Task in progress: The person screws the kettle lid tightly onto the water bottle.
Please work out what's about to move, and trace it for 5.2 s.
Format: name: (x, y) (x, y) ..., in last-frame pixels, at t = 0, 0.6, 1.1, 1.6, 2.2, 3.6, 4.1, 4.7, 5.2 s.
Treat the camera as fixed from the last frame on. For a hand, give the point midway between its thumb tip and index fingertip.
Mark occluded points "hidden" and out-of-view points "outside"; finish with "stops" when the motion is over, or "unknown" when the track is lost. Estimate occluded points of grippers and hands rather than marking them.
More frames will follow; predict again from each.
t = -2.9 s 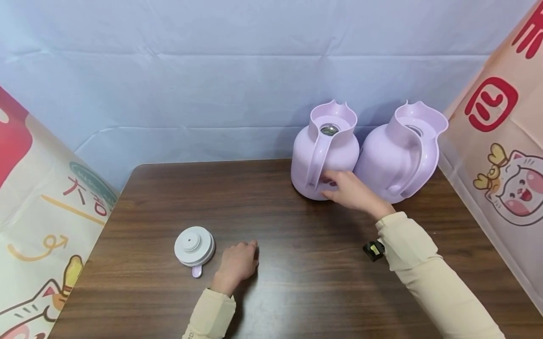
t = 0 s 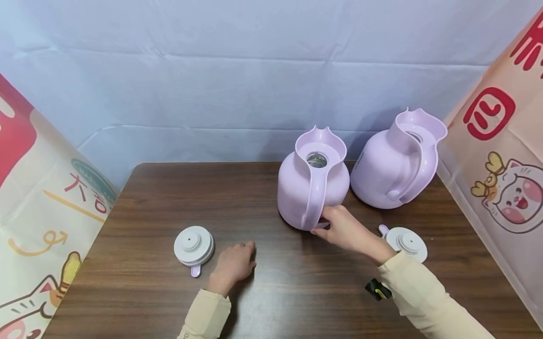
white and lilac kettle lid: (193, 247) (193, 247) (193, 247) (193, 247) (197, 245) (199, 239) (202, 223) (211, 205) (225, 188)
left hand: (259, 258) (257, 256) (245, 240) (214, 234) (206, 238) (208, 232) (210, 218) (219, 201) (232, 182)

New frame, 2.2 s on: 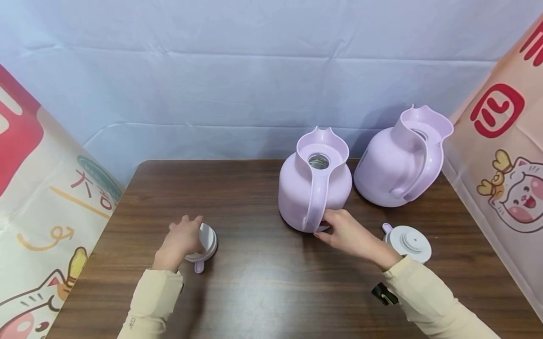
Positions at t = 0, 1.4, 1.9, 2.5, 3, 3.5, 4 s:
white and lilac kettle lid: (200, 242) (203, 236) (205, 221) (214, 203) (228, 185) (238, 170) (260, 145)
left hand: (209, 235) (212, 230) (213, 215) (222, 198) (235, 180) (245, 163) (267, 138)

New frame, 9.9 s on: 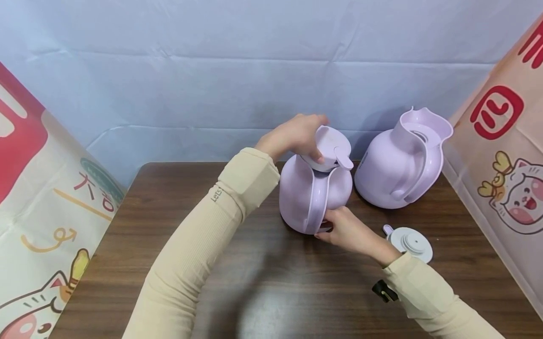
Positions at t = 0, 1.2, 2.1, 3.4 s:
left hand: (332, 142) (321, 150) (317, 148) (316, 146)

